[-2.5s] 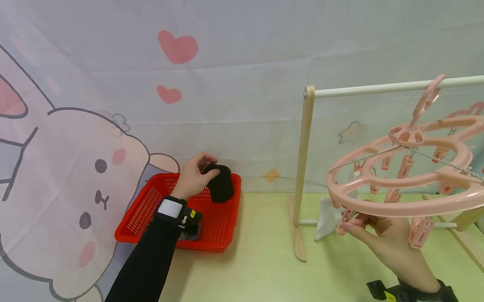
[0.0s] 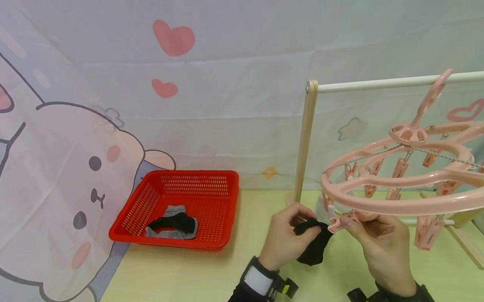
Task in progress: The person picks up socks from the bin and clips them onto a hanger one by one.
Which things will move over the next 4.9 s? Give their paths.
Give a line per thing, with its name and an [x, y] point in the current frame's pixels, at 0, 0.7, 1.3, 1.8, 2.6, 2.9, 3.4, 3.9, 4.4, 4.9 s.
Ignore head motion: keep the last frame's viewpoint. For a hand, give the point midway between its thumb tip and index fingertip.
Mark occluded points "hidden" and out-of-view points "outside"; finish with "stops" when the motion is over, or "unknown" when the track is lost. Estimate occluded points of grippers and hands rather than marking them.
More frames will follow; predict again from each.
black sock: [315, 242] [324, 241] [325, 244] [323, 241] [322, 246] stops

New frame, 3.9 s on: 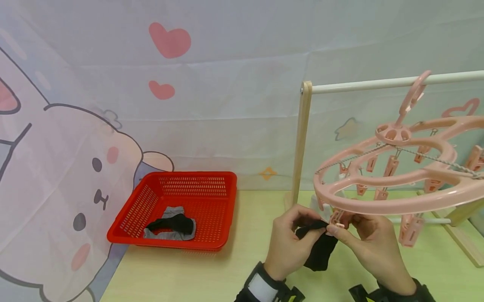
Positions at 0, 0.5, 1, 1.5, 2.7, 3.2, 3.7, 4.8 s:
black sock: [320, 247] [321, 245] [322, 243] [322, 243] [321, 243] [320, 243] [322, 244] [320, 217]
left hand: [322, 217] [322, 216] [321, 216] [320, 215] [320, 215] [319, 215] [320, 216] [313, 212]
right hand: [334, 216] [337, 213] [348, 215] [378, 221] unknown

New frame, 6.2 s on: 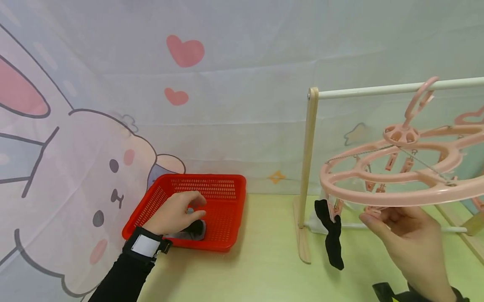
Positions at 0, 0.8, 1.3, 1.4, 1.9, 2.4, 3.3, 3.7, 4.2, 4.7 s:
black sock: [194, 227] [194, 227] [187, 221] [186, 221] [186, 223] [191, 218] [216, 207] [223, 205] stops
left hand: [216, 205] [193, 206] [182, 217] [181, 219] [178, 225] [184, 210] [216, 194] [225, 197] [227, 193] [232, 195]
right hand: [366, 205] [357, 197] [357, 197] [357, 197] [358, 197] [361, 196] [362, 196] stops

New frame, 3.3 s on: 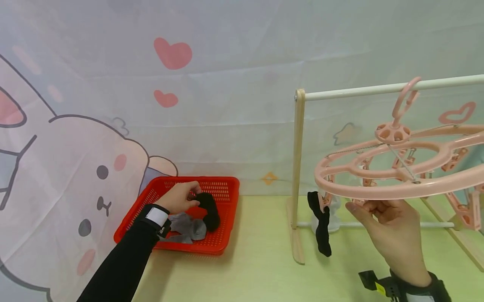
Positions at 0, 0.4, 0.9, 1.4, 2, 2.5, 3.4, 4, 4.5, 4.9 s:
black sock: [209, 211] [217, 208] [217, 208] [217, 208] [217, 209] [220, 201] [254, 196] [296, 232] [314, 246] [315, 250]
left hand: [210, 196] [219, 199] [221, 195] [226, 197] [230, 194] [230, 184] [259, 177] [301, 207] [320, 219] [325, 222]
right hand: [353, 196] [354, 195] [355, 197] [357, 196] [356, 196] [355, 196] [354, 196] [346, 201] [341, 208] [336, 212]

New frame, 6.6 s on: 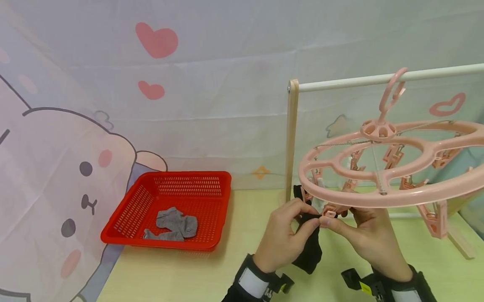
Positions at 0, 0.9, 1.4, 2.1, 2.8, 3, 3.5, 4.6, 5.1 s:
black sock: [309, 247] [312, 242] [304, 232] [298, 225] [297, 222] [300, 224] [303, 204] stops
left hand: [320, 213] [318, 212] [310, 206] [301, 201] [296, 197] [297, 198] [299, 200] [293, 197] [266, 190]
right hand: [326, 206] [329, 205] [357, 205] [399, 197] [397, 201] [392, 202] [370, 201] [337, 193] [329, 192]

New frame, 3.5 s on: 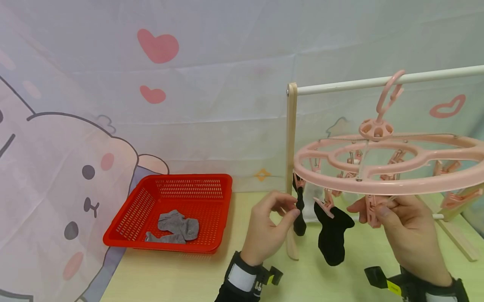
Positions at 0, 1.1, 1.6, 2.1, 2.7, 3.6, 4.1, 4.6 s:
gray sock: [178, 225] [178, 225] [178, 225] [178, 225] [178, 225] [178, 225] [178, 225] [189, 223]
left hand: [299, 202] [293, 199] [266, 192] [224, 184] [207, 192] [194, 196] [182, 208] [179, 212]
right hand: [369, 203] [337, 195] [329, 194] [327, 192] [331, 190] stops

